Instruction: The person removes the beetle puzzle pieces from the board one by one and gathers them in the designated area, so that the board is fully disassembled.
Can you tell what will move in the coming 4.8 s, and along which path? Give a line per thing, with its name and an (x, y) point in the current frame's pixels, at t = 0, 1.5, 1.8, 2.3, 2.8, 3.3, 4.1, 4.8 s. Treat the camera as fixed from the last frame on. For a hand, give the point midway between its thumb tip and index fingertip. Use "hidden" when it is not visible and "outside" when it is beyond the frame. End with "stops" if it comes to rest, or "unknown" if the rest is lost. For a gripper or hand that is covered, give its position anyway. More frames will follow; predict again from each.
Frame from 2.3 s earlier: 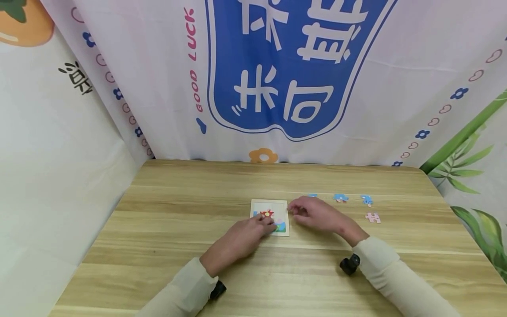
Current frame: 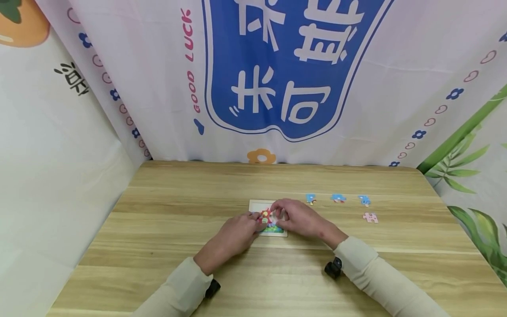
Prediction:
red and yellow beetle puzzle piece: (268, 217) (288, 214) (303, 213) (324, 214) (341, 212) stops
right hand: (266, 217) (285, 209) (299, 209) (320, 209) (337, 207) (341, 208) (340, 209) (337, 208)

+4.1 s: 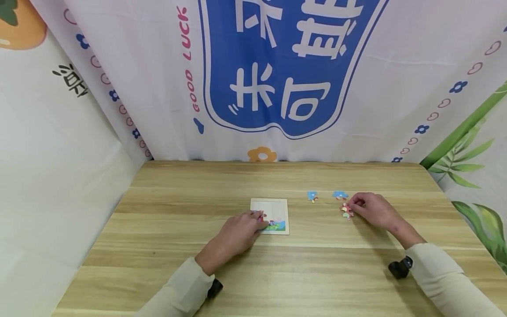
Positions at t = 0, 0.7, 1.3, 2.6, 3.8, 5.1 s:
blue and red puzzle piece: (261, 215) (261, 215) (261, 215) (261, 215) (258, 215) (277, 213)
right hand: (342, 206) (338, 206) (291, 212) (260, 217) (256, 212) (276, 208)

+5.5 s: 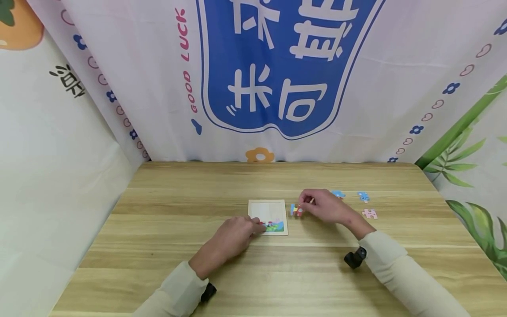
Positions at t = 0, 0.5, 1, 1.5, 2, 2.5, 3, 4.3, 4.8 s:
blue and red puzzle piece: (296, 210) (311, 212) (313, 213) (313, 213) hidden hidden hidden hidden hidden
blue, green and pink corner puzzle piece: (279, 226) (279, 226) (279, 226) (279, 226) (279, 226) (279, 226) (279, 226) (281, 224) (299, 221)
right hand: (293, 206) (309, 207) (309, 208) (309, 207) (296, 211) (277, 222) (274, 228) (279, 219) (295, 216)

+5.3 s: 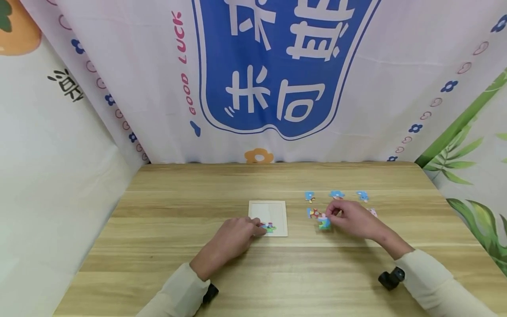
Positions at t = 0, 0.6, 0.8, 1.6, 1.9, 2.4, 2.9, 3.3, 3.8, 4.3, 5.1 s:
blue, green and pink corner puzzle piece: (324, 223) (357, 229) (366, 229) (376, 228) stops
right hand: (320, 216) (352, 222) (361, 223) (372, 224) (371, 224) (372, 224) (357, 222) (319, 228) (277, 227) (264, 226) (264, 228)

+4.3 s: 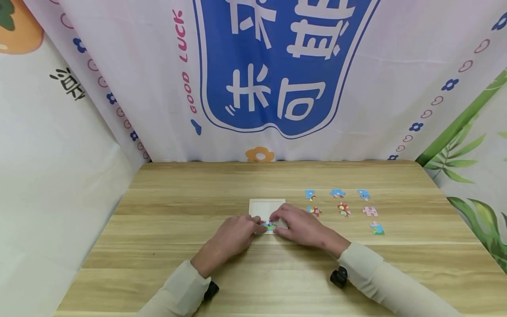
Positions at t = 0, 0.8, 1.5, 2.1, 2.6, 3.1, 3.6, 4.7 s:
green and purple edge puzzle piece: (270, 226) (268, 226) (268, 227) (268, 227) (267, 226) (268, 225) (277, 226) (346, 228)
right hand: (265, 225) (265, 227) (265, 226) (265, 226) (264, 226) (264, 222) (275, 222) (342, 224)

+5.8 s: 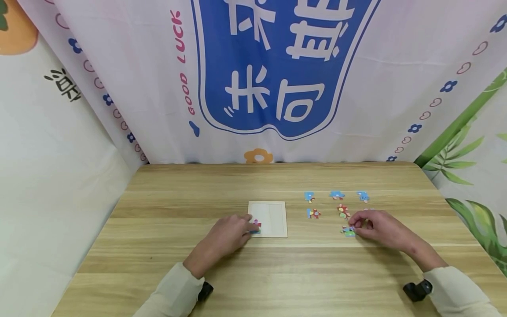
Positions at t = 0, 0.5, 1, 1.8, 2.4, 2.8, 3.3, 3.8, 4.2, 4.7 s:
blue and magenta corner puzzle piece: (256, 226) (256, 226) (256, 226) (256, 226) (256, 226) (255, 226) (255, 227) (265, 227) (293, 224) (314, 228)
right hand: (344, 227) (331, 224) (283, 228) (255, 229) (254, 229) (253, 227) (251, 225) (262, 223) (288, 220) (311, 223)

